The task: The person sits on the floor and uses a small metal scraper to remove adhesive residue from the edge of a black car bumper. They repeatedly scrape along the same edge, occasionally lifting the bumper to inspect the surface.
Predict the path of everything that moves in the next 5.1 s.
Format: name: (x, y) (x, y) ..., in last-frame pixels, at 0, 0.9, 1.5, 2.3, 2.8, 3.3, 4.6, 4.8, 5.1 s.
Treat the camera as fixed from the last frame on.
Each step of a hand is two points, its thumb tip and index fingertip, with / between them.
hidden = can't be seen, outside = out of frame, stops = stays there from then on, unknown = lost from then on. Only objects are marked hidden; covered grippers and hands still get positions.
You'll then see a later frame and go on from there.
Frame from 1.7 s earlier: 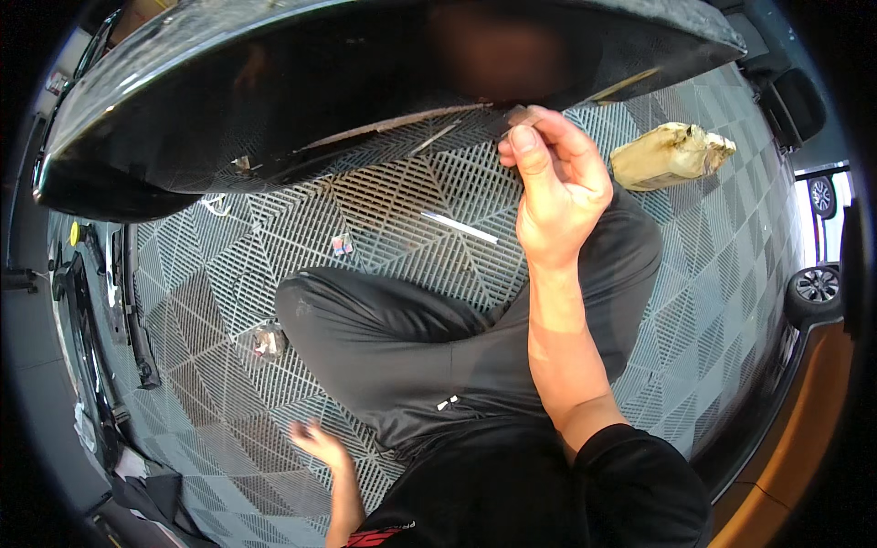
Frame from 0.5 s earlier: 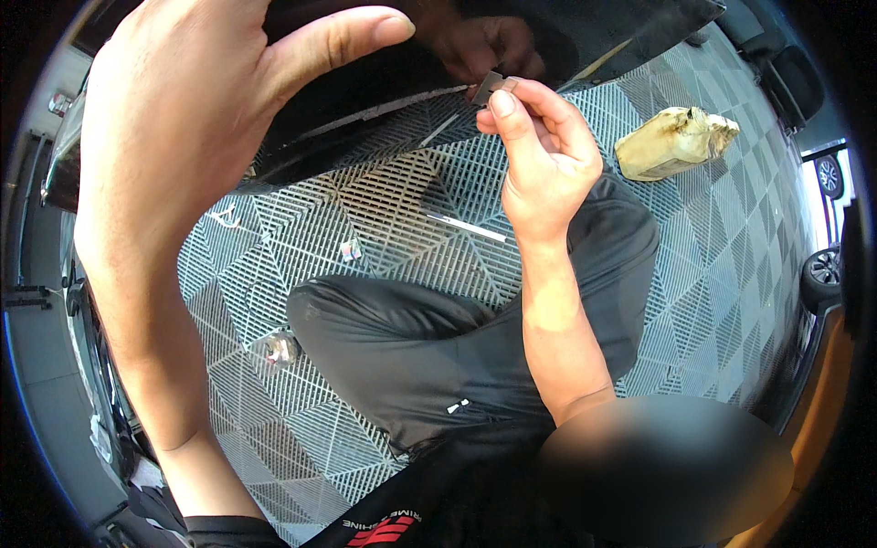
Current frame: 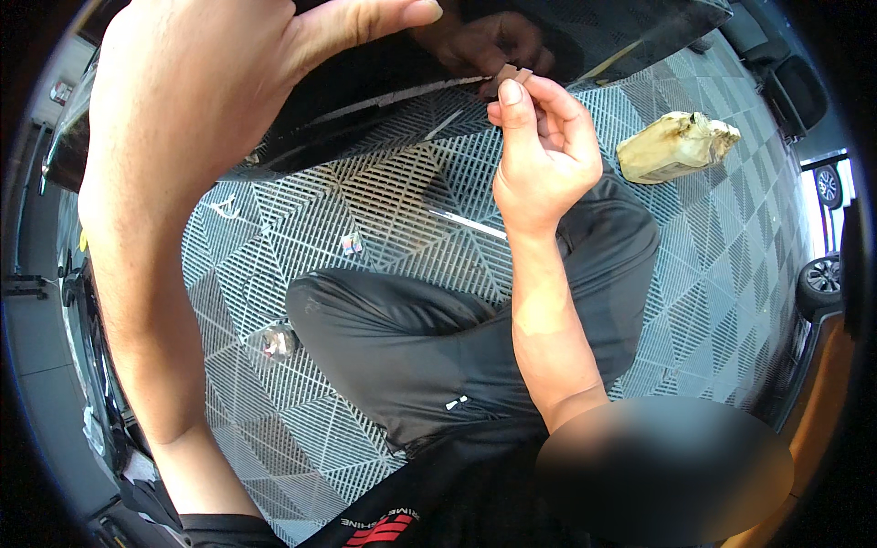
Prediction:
small metal razor blade: (511, 78) (510, 77) (504, 76) (500, 73) (493, 75) (487, 75) (475, 70) stops
left hand: (338, 8)/outside (402, 5)/outside (422, 6)/outside (438, 3)/outside outside outside (470, 4)/outside stops
right hand: (506, 89)/(525, 75) (501, 88)/(520, 81) (492, 89)/(515, 77) (489, 88)/(513, 74) (483, 91)/(506, 77) (477, 86)/(495, 80) (465, 83)/(485, 78) stops

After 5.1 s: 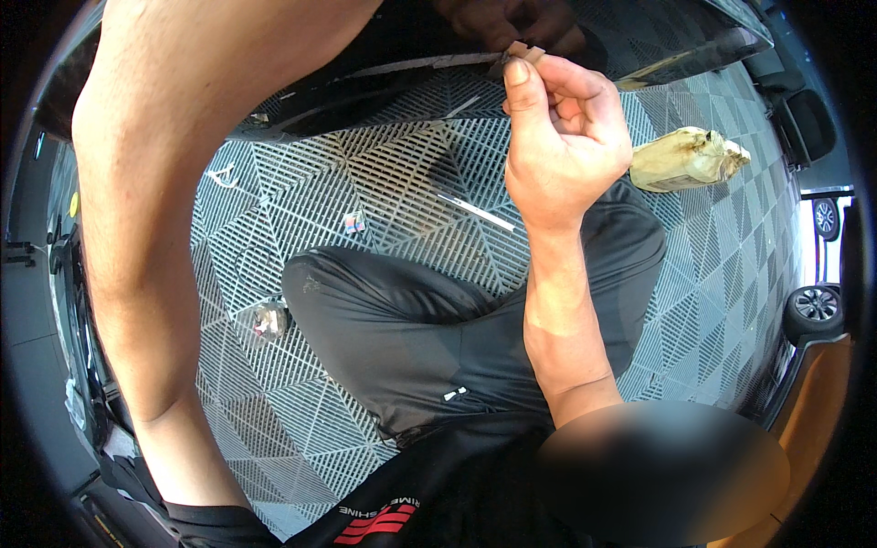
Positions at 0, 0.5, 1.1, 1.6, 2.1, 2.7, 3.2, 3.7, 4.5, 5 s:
small metal razor blade: (519, 56) (511, 55) (501, 55) (485, 57) (474, 57) (457, 59) (443, 60) (431, 62) (413, 63) (404, 67)
right hand: (511, 71)/(534, 65) (504, 71)/(526, 63) (492, 70)/(515, 65) (486, 71)/(504, 65) (473, 71)/(493, 63) (456, 65)/(476, 65) (446, 70)/(465, 66) (438, 70)/(457, 64) (422, 72)/(439, 66) (412, 73)/(432, 71)

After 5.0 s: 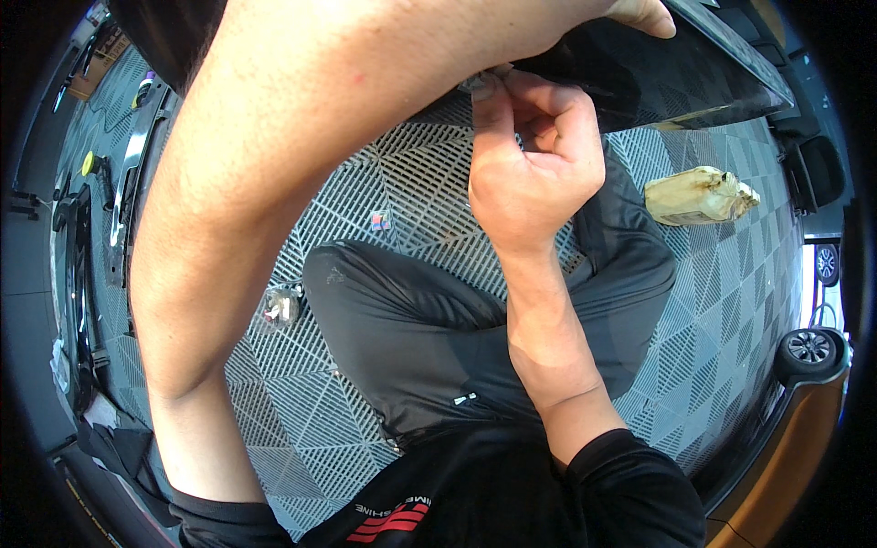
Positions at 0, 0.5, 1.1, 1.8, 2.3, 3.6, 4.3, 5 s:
small metal razor blade: (482, 79) (474, 98) (550, 225) (598, 238) (591, 237) (583, 239) (578, 241) (575, 241)
gray adhesive tape residue: (485, 74) (485, 74) (485, 74) (420, 87) (382, 100) hidden hidden hidden
left hand: (614, 10)/outside (620, 9)/outside outside (455, 99)/(411, 97) (406, 95)/(384, 93) (441, 189)/(434, 179) (507, 101)/(432, 110) (410, 86)/(340, 88)
right hand: (488, 86)/(509, 88) (472, 114)/(492, 109) (544, 237)/(557, 226) (601, 244)/(607, 238) (595, 243)/(600, 237) (590, 239)/(588, 234) (584, 242)/(583, 236) (582, 239)/(581, 236)

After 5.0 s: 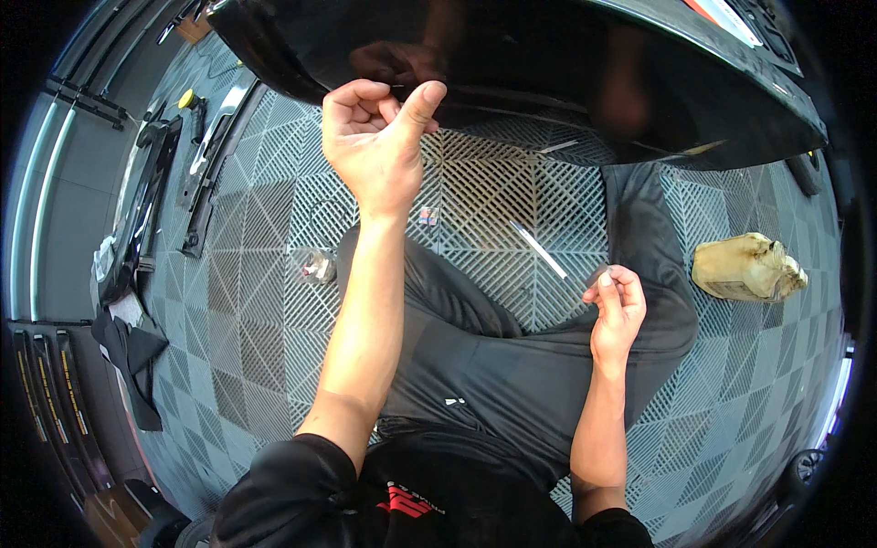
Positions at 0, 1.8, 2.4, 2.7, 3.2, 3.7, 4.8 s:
small metal razor blade: (599, 275) (521, 180) (451, 92) (451, 89) (455, 96) (445, 88) (448, 85)
left hand: (434, 88)/(382, 82) (398, 99)/(385, 107) (400, 97)/(389, 102) stops
right hand: (605, 275)/(606, 272) (521, 191)/(532, 176) (453, 106)/(465, 88) (450, 97)/(467, 87) (454, 106)/(473, 93) (444, 100)/(461, 83) (448, 92)/(465, 82)

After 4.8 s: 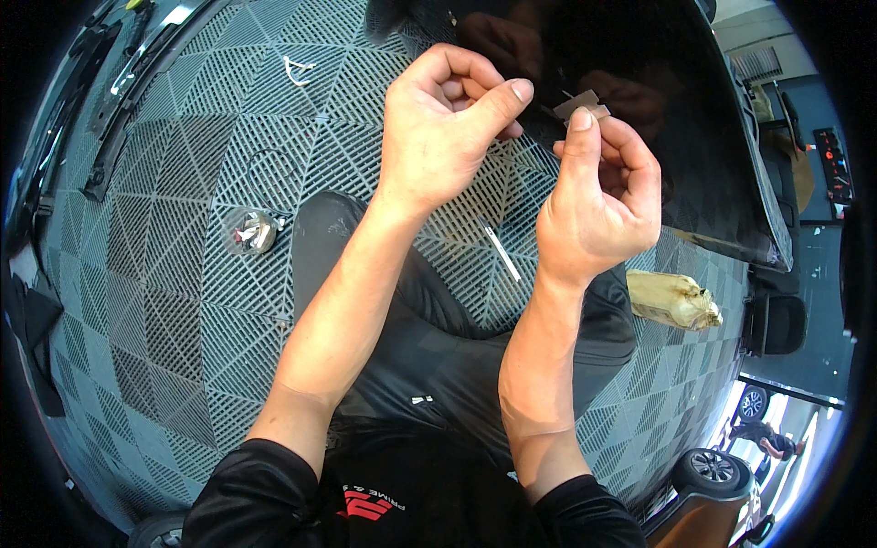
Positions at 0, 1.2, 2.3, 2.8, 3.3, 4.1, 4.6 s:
small metal razor blade: (580, 108) (584, 113) (586, 102) (581, 97) (578, 94) (550, 221) (582, 260)
left hand: (526, 89)/(501, 82) (365, 6)/outside (431, 1)/outside unknown
right hand: (579, 117)/(598, 117) (581, 121)/(595, 126) (579, 111)/(598, 112) (575, 104)/(595, 106) (571, 101)/(589, 103) (557, 229)/(574, 216) (584, 276)/(586, 265)

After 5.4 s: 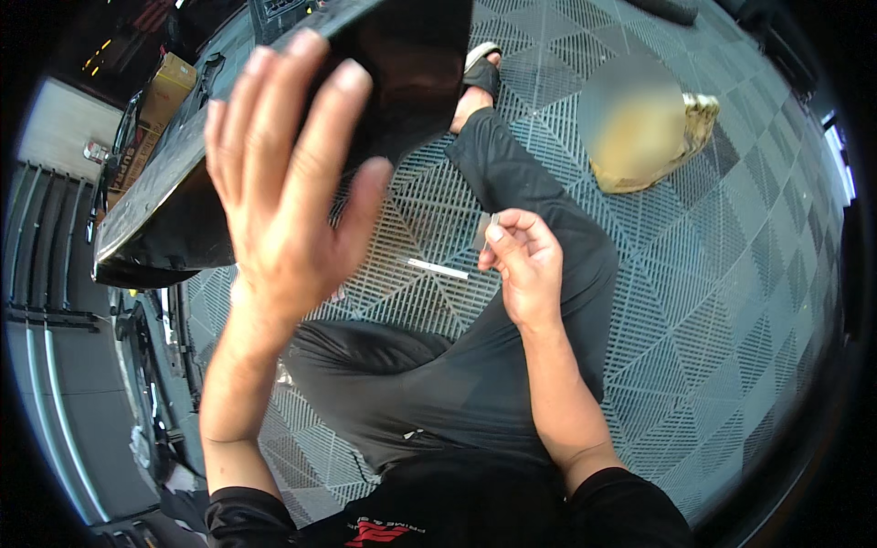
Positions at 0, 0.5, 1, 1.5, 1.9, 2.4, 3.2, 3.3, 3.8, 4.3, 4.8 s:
small metal razor blade: (485, 230) (501, 221) (483, 229) (492, 232) (499, 228) (493, 230) (452, 247) (450, 250) (425, 261) (280, 204) (100, 134)
left hand: (361, 165)/(367, 78) (320, 220)/(335, 162) (348, 255)/(372, 213) (321, 253)/(298, 210) (297, 251)/(221, 260) (259, 243)/(225, 256) (220, 255)/(200, 252) (219, 260)/(202, 251) (274, 294)/(236, 272) (305, 438)/(286, 443) (333, 439)/(315, 450)
right hand: (493, 230)/(496, 220) (502, 229)/(498, 216) (494, 231)/(492, 217) (500, 229)/(497, 214) (502, 225)/(501, 212) (496, 227)/(495, 214) (454, 243)/(450, 231) (452, 247)/(450, 236) (426, 261)/(425, 245) (75, 190)/(94, 159) (84, 136)/(101, 124)

